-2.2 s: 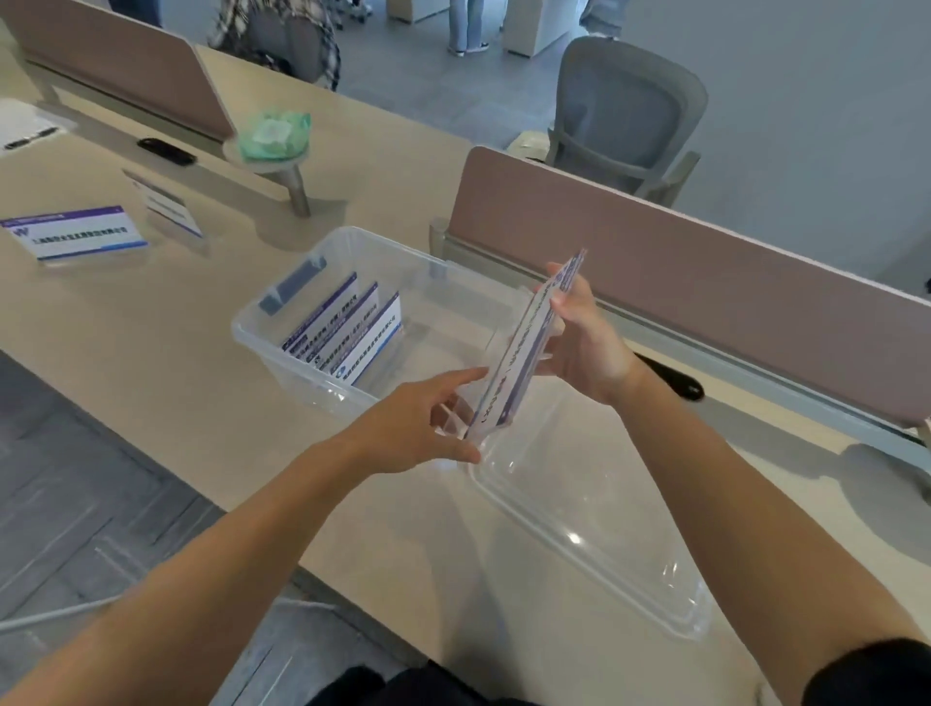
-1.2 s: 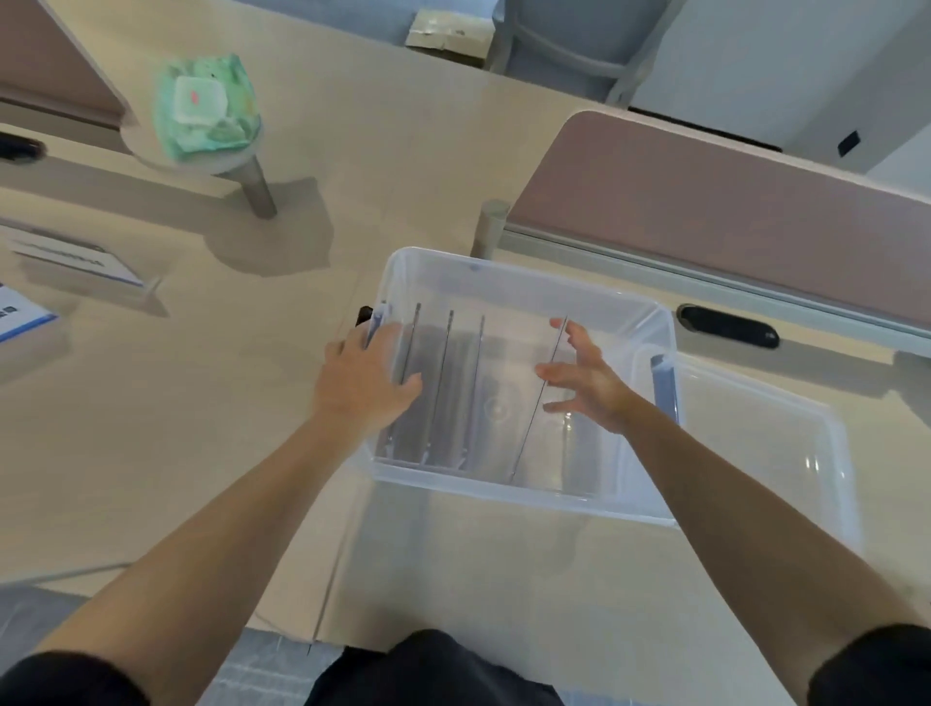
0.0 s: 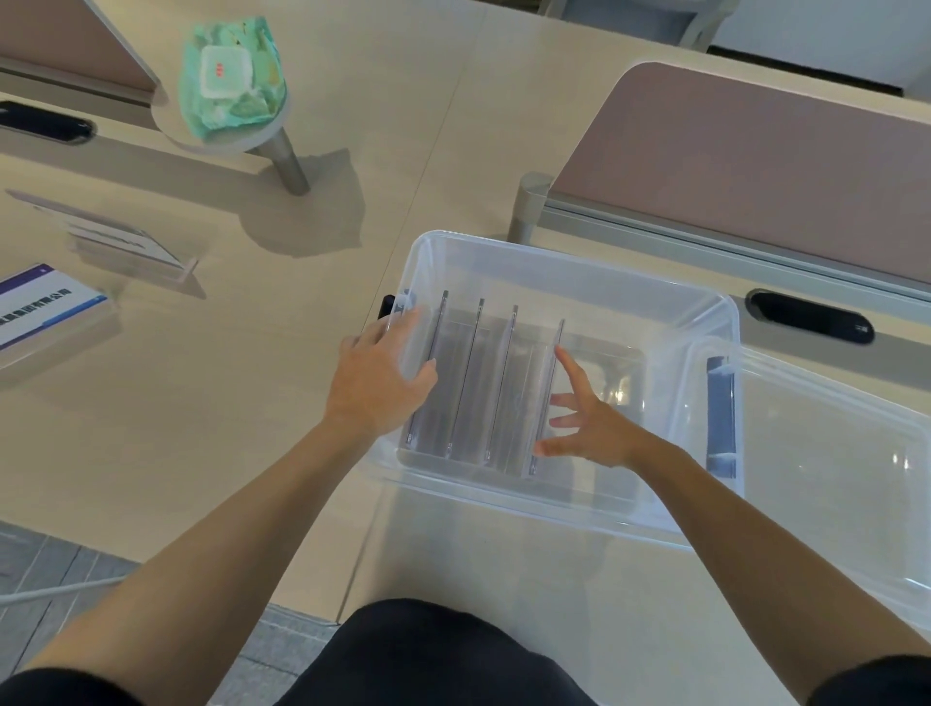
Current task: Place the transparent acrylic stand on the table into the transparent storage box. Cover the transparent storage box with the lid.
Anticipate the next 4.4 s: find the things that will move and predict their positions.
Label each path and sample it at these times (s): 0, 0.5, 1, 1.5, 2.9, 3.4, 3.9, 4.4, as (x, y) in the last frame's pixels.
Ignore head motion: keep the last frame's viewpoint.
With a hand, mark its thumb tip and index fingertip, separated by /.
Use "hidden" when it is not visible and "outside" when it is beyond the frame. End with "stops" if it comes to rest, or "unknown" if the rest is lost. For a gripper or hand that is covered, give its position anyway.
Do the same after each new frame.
transparent storage box lid: (829, 480) (829, 480) (829, 480) (829, 480) (797, 479) (865, 477) outside outside
left hand: (427, 357)/(415, 302) (425, 357)/(413, 304) (422, 357)/(414, 305) (437, 379)/(432, 333) (758, 421)/(720, 357) (827, 396)/(782, 302) outside/(930, 344) outside/(918, 616)
right hand: (529, 448)/(551, 348) (514, 437)/(536, 339) (513, 438)/(535, 340) (533, 416)/(556, 343) (906, 436)/outside outside outside outside

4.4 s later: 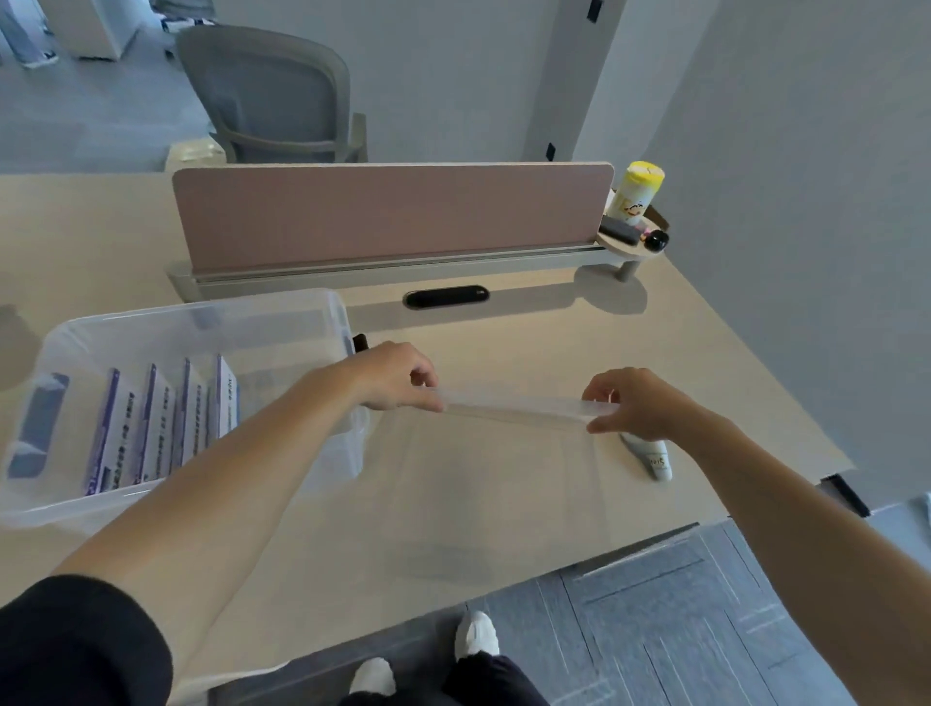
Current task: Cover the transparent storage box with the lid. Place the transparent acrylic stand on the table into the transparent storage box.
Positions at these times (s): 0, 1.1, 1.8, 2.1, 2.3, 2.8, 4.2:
transparent storage box lid: (502, 473) (524, 459) (479, 385) stops
left hand: (447, 407)/(434, 399) (468, 448)/(464, 428) (447, 448)/(440, 437) (451, 452)/(442, 443) (460, 416)/(452, 407) (12, 556)/(18, 549) outside
right hand: (589, 428)/(585, 407) (601, 457)/(600, 435) (540, 434)/(540, 420) (531, 427)/(535, 421) (493, 376)/(503, 382) (153, 474)/(171, 478) outside

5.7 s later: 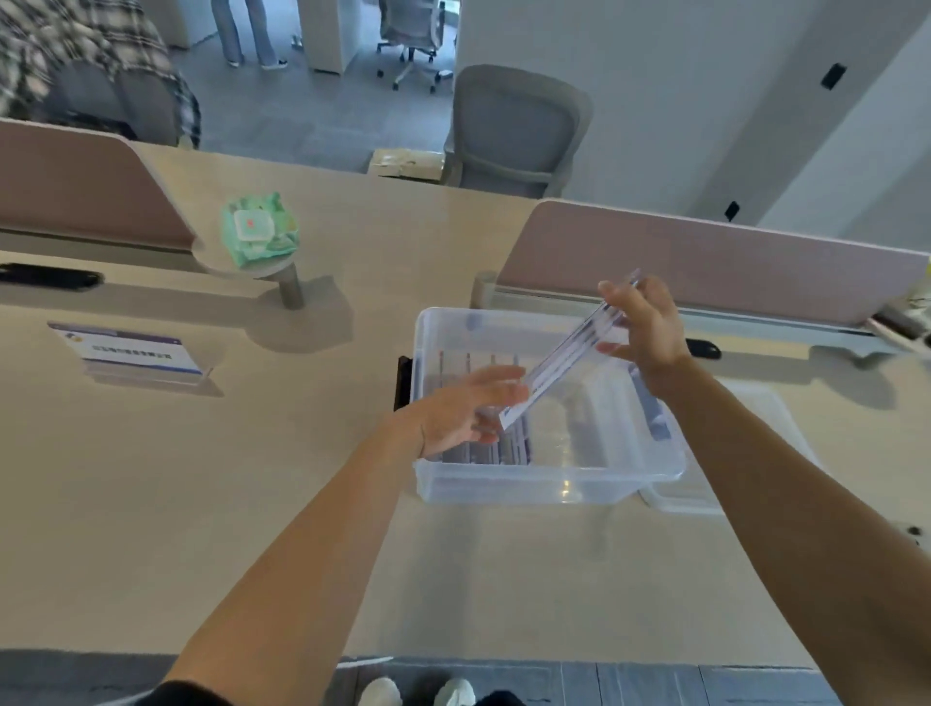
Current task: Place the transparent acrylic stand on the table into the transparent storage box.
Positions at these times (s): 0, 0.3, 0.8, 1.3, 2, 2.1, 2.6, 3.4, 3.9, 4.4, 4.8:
acrylic stand with purple-edged name card: (567, 354) (624, 334) (627, 331) (572, 393) (553, 410) (553, 410) (549, 409) (548, 410) stops
left hand: (530, 395)/(533, 379) (611, 404)/(576, 363) (614, 404)/(566, 362) (473, 410)/(450, 369) (473, 411)/(449, 386) (474, 411)/(448, 385) (475, 408)/(448, 385) (473, 405)/(448, 384) (356, 351)/(351, 352) (99, 332)/(89, 350) (84, 310)/(42, 337)
right hand: (599, 287)/(612, 290) (616, 279)/(624, 270) (600, 313)/(593, 284) (549, 372)/(540, 352) (540, 389)/(541, 371) (543, 387)/(541, 371) (537, 382)/(536, 373) (539, 379)/(538, 370) (469, 300)/(467, 308) (220, 319)/(233, 325) (172, 358)/(181, 353)

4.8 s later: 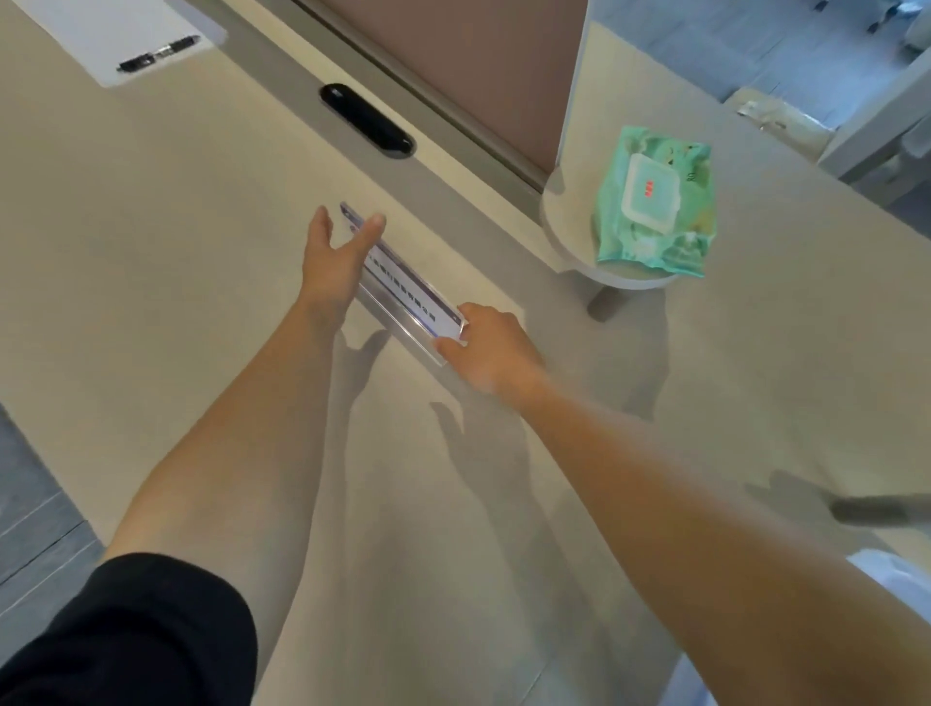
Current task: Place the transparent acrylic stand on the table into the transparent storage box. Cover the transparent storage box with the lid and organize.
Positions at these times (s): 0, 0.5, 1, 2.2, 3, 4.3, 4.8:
acrylic stand with purple-edged name card: (403, 288) (493, 324) outside outside outside hidden outside
left hand: (386, 217)/(329, 215) (482, 254)/(411, 225) outside outside/(855, 635) outside/(852, 628) outside outside
right hand: (440, 336)/(451, 327) (577, 380)/(572, 385) outside outside outside outside outside

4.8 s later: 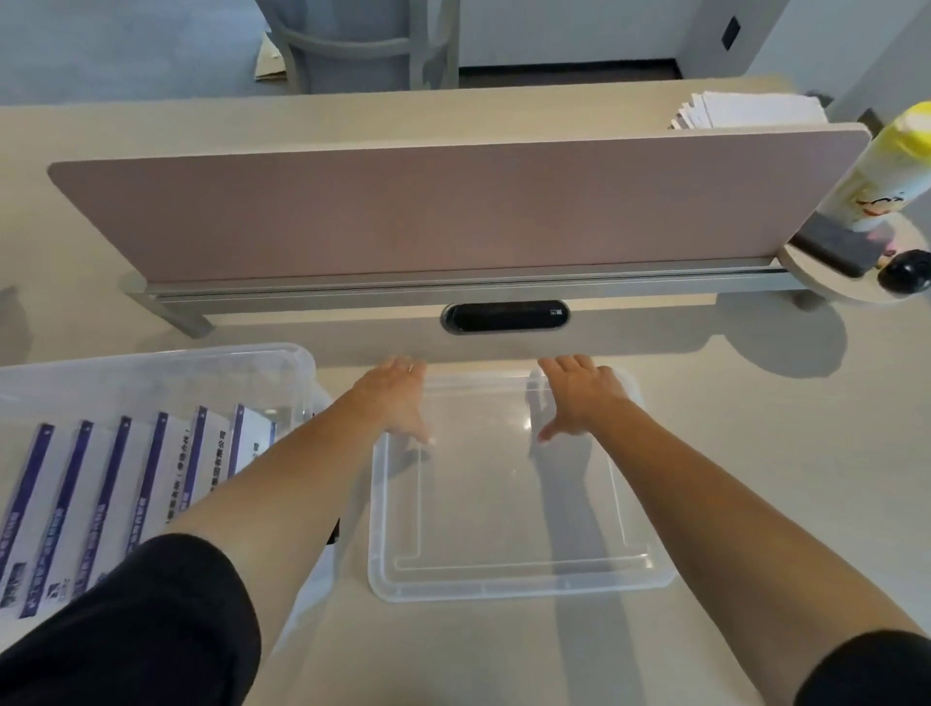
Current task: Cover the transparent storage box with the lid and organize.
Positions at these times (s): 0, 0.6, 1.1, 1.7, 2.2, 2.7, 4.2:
transparent storage box lid: (512, 483) (515, 481) (518, 478) (526, 441) (310, 493) (25, 575) (70, 521)
left hand: (432, 442)/(420, 359) (428, 440)/(394, 371) (454, 402)/(365, 386) (438, 323)/(413, 311) (102, 363)/(78, 290) outside (50, 513)/(53, 437)
right hand: (534, 442)/(543, 361) (541, 450)/(534, 366) (538, 447)/(538, 358) (590, 416)/(647, 355) (505, 422)/(560, 354) (273, 472)/(278, 436) (95, 490)/(137, 424)

